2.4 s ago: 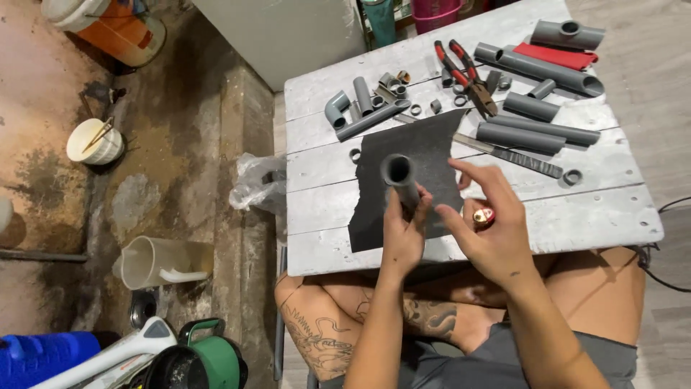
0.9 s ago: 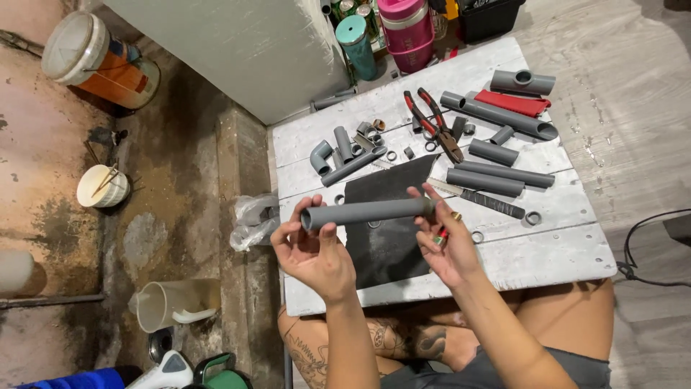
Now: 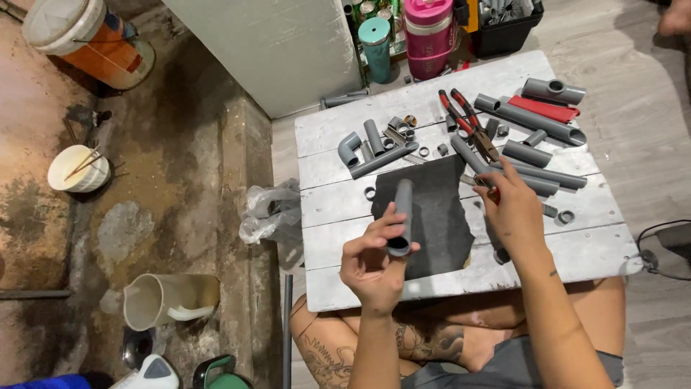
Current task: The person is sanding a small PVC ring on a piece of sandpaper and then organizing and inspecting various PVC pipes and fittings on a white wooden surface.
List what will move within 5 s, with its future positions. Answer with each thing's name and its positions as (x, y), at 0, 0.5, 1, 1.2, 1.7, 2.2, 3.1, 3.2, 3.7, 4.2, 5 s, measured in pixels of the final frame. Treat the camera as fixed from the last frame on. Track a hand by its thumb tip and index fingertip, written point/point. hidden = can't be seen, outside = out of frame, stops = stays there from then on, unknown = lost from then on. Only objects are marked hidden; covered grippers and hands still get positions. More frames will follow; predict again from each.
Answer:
wide gray PVC pipe with flared end: (402, 216) (410, 226) (410, 222) (399, 219) (361, 189) (408, 217) (431, 222) (431, 219) (439, 238) (444, 223) (441, 175)
long narrow gray PVC pipe: (287, 330) (287, 330) (287, 330) (287, 330) (287, 330) (287, 330) (283, 296) (254, 284) (192, 251) (388, 125) (437, 113)
red lighter: (492, 194) (493, 216) (449, 300) (479, 296) (586, 209) (572, 229) stops
short narrow gray PVC pipe: (475, 165) (478, 188) (454, 205) stops
left hand: (420, 243)/(386, 241) (426, 240)/(395, 228) (433, 243)/(412, 225) (396, 233)/(376, 217) (349, 235)/(355, 220) (418, 250)/(406, 226) (286, 297)/(280, 294) (267, 284)/(254, 280) (226, 254)/(212, 207) (400, 125)/(385, 75) (439, 126)/(450, 119)
right hand: (476, 188)/(482, 180) (486, 211)/(482, 193) (442, 275)/(428, 240) (454, 273)/(445, 232) (578, 218)/(577, 186) (547, 223)/(549, 211) (433, 236)/(415, 226) (436, 239)/(422, 230) (439, 250)/(428, 230) (442, 240)/(437, 229) (419, 195)/(433, 219)

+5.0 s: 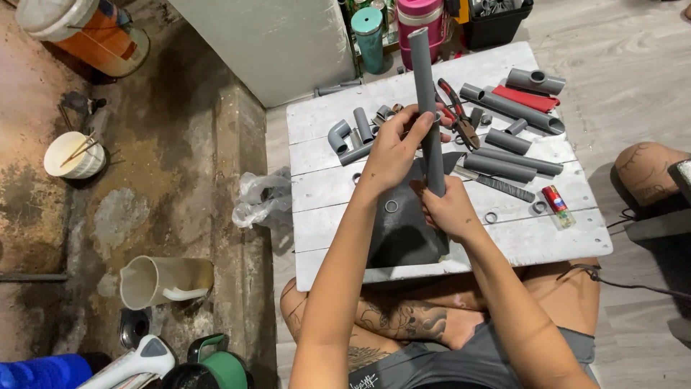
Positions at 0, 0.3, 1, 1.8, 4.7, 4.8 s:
wide gray PVC pipe with flared end: (434, 162) (434, 164) (368, 199) (369, 208) (409, 307) (410, 308)
long narrow gray PVC pipe: (425, 97) (422, 147) (345, 272) (348, 279) (275, 205) (276, 205)
left hand: (432, 113)/(444, 107) (439, 126)/(413, 70) (321, 165)/(312, 151) (322, 138)/(326, 141) (122, 108)/(144, 103) (122, 108)/(143, 107)
right hand: (414, 182)/(426, 205) (414, 181)/(425, 203) (396, 228)/(407, 230) (403, 239)/(380, 228) (423, 339)/(416, 329) (425, 338)/(419, 328)

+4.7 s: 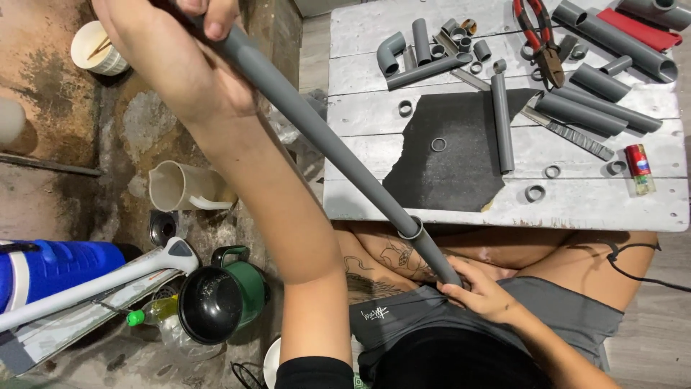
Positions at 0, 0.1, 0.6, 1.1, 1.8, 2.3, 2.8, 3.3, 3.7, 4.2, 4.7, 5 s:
wide gray PVC pipe with flared end: (434, 257) (435, 258) (470, 244) (451, 240) (409, 194) (296, 83) (482, 114) (465, 107) (455, 87) (377, 88) (364, 97) (352, 97)
long narrow gray PVC pipe: (313, 132) (314, 132) (281, 132) (288, 133) (353, 127) (486, 253) (682, 180) (664, 161) (526, 156) (504, 211) (499, 202) (504, 192)
left hand: outside outside (60, 48)/outside (111, 55)/(124, 2) (383, 152)/(379, 109) (279, 39)/outside (480, 114)/(496, 83) (435, 134)/(437, 102) (447, 108)/(464, 76) (352, 74)/(360, 48) (339, 88)/(343, 62) (341, 88)/(338, 66)
right hand: (443, 290)/(438, 280) (446, 289)/(440, 279) (484, 271)/(474, 252) (467, 273)/(458, 254) (429, 240)/(424, 211) (526, 302)/(510, 292) (601, 223)/(609, 193) (612, 171)/(630, 154) (537, 232)/(545, 204) (527, 266)/(535, 237) (563, 276)/(559, 235) (609, 283)/(584, 234)

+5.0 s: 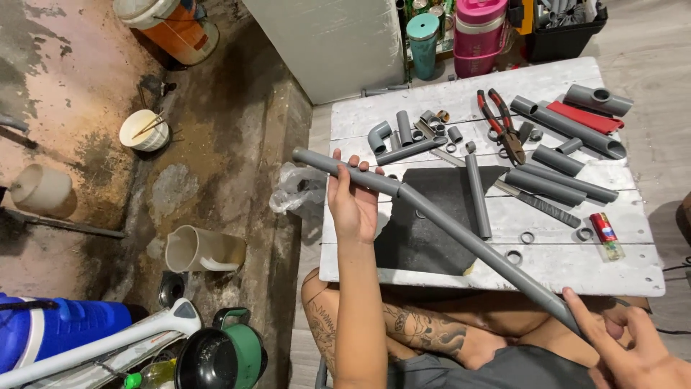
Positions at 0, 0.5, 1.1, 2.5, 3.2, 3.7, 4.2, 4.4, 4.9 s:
wide gray PVC pipe with flared end: (348, 173) (369, 175) (404, 178) (432, 199) (429, 220) (433, 219) (426, 220) (424, 219) (422, 215)
long narrow gray PVC pipe: (491, 259) (491, 273) (443, 257) (404, 146) (414, 152) (415, 150) (407, 161) (404, 158) (401, 158)
left hand: (338, 166)/(337, 149) (354, 169)/(360, 151) (388, 170)/(404, 155) (418, 183)/(424, 141) (408, 163)/(412, 136) (408, 167)/(407, 140) (403, 169)/(403, 144) stops
right hand: (605, 357)/(570, 302) (556, 340)/(535, 299) (457, 304)/(461, 291) (450, 271)/(466, 246) (436, 286)/(449, 265) (439, 286)/(455, 252) (434, 276)/(447, 244) (432, 274)/(445, 242) (431, 268)/(441, 236)

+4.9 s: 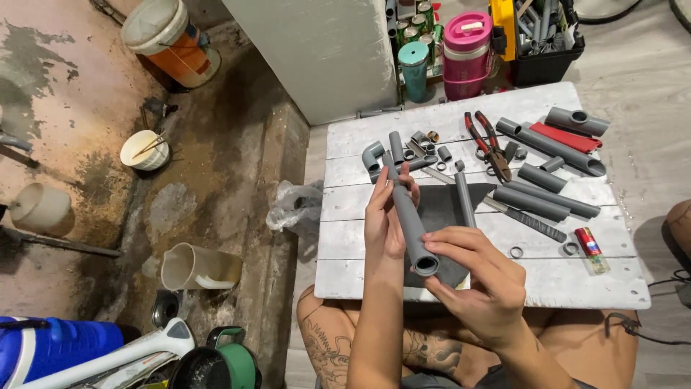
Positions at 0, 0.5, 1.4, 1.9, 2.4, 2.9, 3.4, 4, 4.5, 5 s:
wide gray PVC pipe with flared end: (412, 229) (411, 231) (411, 229) (402, 217) (396, 217) (394, 218) (393, 228) (393, 261) (394, 305) (396, 334)
long narrow gray PVC pipe: (393, 175) (392, 175) (383, 179) (339, 188) (313, 189) (316, 187) (356, 183) (368, 184) (372, 194) (374, 203)
left hand: (389, 184)/(393, 162) (389, 185)/(388, 161) (382, 185)/(377, 163) (346, 191)/(324, 179) (326, 197)/(296, 187) (328, 194)/(302, 181) (353, 191)/(341, 170) (361, 186)/(355, 165) (362, 182)/(357, 160) (362, 182)/(358, 160)
right hand: (420, 280)/(429, 248) (419, 280)/(427, 248) (428, 275)/(434, 243) (435, 254)/(448, 224) (438, 242)/(448, 221) (434, 249)/(446, 229) (413, 274)/(424, 244) (401, 321)/(417, 289) outside/(415, 360) outside

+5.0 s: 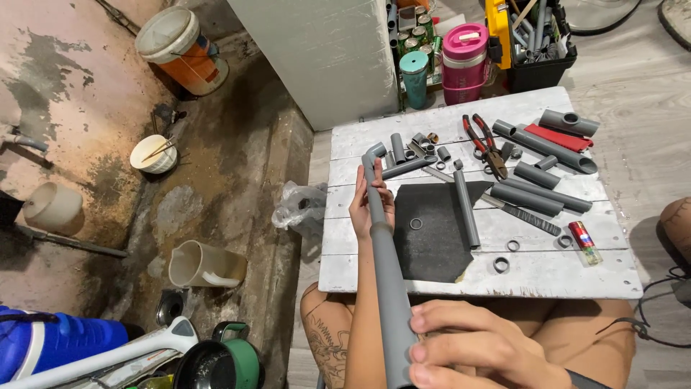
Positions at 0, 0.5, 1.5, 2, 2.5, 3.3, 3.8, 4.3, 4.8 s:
wide gray PVC pipe with flared end: (393, 303) (398, 308) (397, 303) (392, 242) (433, 255) (420, 185) (368, 227) (210, 290) (338, 277)
long narrow gray PVC pipe: (376, 203) (375, 205) (374, 201) (360, 181) (361, 186) (452, 250) (423, 256) (414, 232) (417, 232)
left hand: (365, 182)/(361, 163) (363, 183)/(360, 165) (364, 184)/(360, 165) (357, 188)/(346, 170) (356, 186)/(366, 169) (437, 230)/(452, 191) (343, 247)/(360, 207) (118, 321)/(97, 289) (325, 256)/(336, 234)
right hand: (418, 384)/(413, 374) outside/(439, 374) (423, 381)/(415, 361) (408, 300)/(425, 276) (475, 309)/(455, 266) (437, 266)/(452, 267) (429, 258)/(440, 260) (466, 273)/(467, 262) (450, 302)/(442, 262)

